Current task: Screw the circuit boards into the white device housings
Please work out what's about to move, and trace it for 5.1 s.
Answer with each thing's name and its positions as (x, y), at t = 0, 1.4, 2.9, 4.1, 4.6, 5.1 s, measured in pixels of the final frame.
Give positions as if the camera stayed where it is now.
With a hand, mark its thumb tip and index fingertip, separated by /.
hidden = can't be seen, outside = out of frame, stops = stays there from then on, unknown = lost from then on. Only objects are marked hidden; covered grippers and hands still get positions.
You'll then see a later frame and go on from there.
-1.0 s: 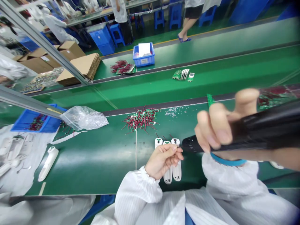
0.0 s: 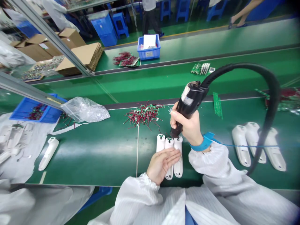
black electric screwdriver: (188, 105) (201, 103) (207, 100) (205, 102) (192, 102) (180, 102)
left hand: (172, 152)/(175, 150) (174, 149)/(172, 150) (165, 149)/(168, 148) (164, 145)/(169, 149) (155, 141)/(168, 143) (156, 146)/(165, 145)
right hand: (170, 112)/(173, 111) (181, 113)/(178, 109) (182, 112)/(180, 106) (184, 112)/(181, 108) (171, 111)/(172, 106) (164, 109)/(167, 109)

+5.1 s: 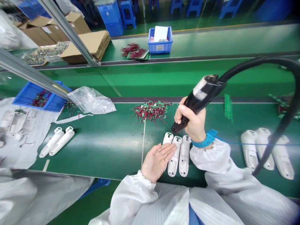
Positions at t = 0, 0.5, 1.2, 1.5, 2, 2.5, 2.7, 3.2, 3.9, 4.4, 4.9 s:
black electric screwdriver: (198, 100) (207, 103) (222, 106) (230, 104) (205, 100) (189, 100) (188, 100) (249, 99) (293, 100) (254, 98) (221, 103)
left hand: (162, 144)/(170, 143) (162, 143)/(171, 142) (175, 152)/(173, 143) (171, 148)/(174, 151) (164, 142)/(168, 144) (172, 146)/(174, 148) (171, 146)/(174, 147) (178, 146)/(180, 148) (190, 147)/(189, 139) (190, 157)/(185, 137) (191, 157)/(185, 137)
right hand: (179, 106)/(181, 106) (183, 113)/(182, 107) (200, 115)/(194, 110) (205, 112)/(199, 108) (181, 108)/(182, 103) (171, 104)/(174, 106) (171, 104)/(172, 103) (220, 107)/(210, 104) (244, 110)/(235, 105) (221, 102)/(220, 99) (199, 106)/(200, 108)

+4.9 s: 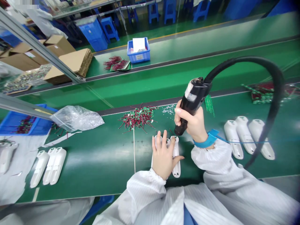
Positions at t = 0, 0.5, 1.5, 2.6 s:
black electric screwdriver: (191, 103) (200, 96) (227, 91) (175, 104)
left hand: (183, 157)/(174, 138) (182, 155)/(173, 138) (167, 139)/(170, 140) (176, 161)/(178, 156)
right hand: (174, 109)/(177, 110) (181, 100)/(182, 97) (201, 99)/(197, 95) (160, 109)/(163, 109)

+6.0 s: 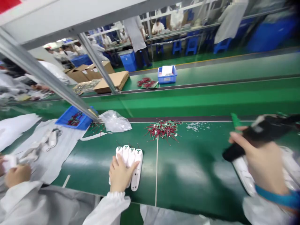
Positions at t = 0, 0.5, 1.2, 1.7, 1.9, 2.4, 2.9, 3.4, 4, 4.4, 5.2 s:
black electric screwdriver: (258, 134) (240, 112) (273, 113) (280, 135) (279, 137) (278, 140) (276, 141) (273, 138) (273, 138) (274, 137) (219, 129)
set of four white device housings: (127, 167) (162, 174) (181, 180) stops
left hand: (135, 161)/(118, 154) (164, 178)/(149, 161) (176, 167)/(175, 155) (197, 164)/(200, 164) (197, 165)/(199, 167) (197, 167)/(199, 169) (198, 169)/(201, 170) (191, 165)/(195, 166) (197, 172)/(199, 170) (197, 172)/(200, 172) (205, 185)/(208, 186)
right hand: (229, 134)/(235, 131) (226, 106)/(237, 104) (253, 108)/(251, 104) (291, 127)/(268, 121) (288, 130)/(268, 123) (276, 137)/(261, 126) (262, 144)/(250, 132) (246, 138)/(242, 129) (257, 136)/(248, 128) (259, 136)/(250, 128) (202, 128)/(204, 126)

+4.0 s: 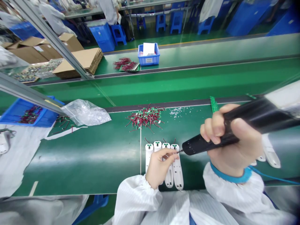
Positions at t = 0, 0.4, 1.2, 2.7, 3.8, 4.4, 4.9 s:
black electric screwdriver: (246, 121) (246, 120) (198, 114) (228, 116) (193, 115) (188, 115) (197, 115)
left hand: (177, 156)/(179, 153) (177, 156)/(180, 155) (184, 165)/(186, 165) (176, 158)/(177, 157) (182, 164)/(183, 164) (184, 164)/(182, 166) (180, 163)/(182, 164)
right hand: (232, 120)/(224, 112) (233, 120)/(226, 112) (181, 114)/(184, 112) (208, 122)/(203, 114) (175, 119)/(178, 116) (172, 117)/(174, 113) (179, 122)/(179, 114)

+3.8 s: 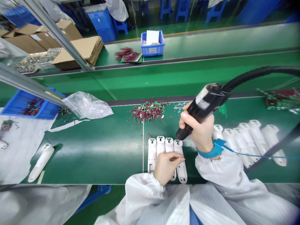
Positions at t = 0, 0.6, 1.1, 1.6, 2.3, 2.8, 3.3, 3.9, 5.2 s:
black electric screwdriver: (201, 109) (194, 109) (206, 109) (229, 112) (199, 105) (191, 106) (218, 104) (217, 105) (190, 107)
left hand: (184, 158)/(185, 159) (186, 159)/(184, 160) (182, 158)/(184, 158) (179, 154)/(178, 156) (174, 155)/(179, 155) (175, 156)/(179, 155) (172, 145)/(175, 150) (174, 156)/(176, 157) (172, 151)/(177, 155)
right hand: (180, 113)/(184, 111) (177, 112)/(179, 108) (185, 117)/(186, 108) (203, 126)/(200, 116) (178, 111)/(181, 104) (173, 111)/(176, 106) (196, 113)/(194, 105) (197, 115)/(194, 108) (171, 112)/(174, 109)

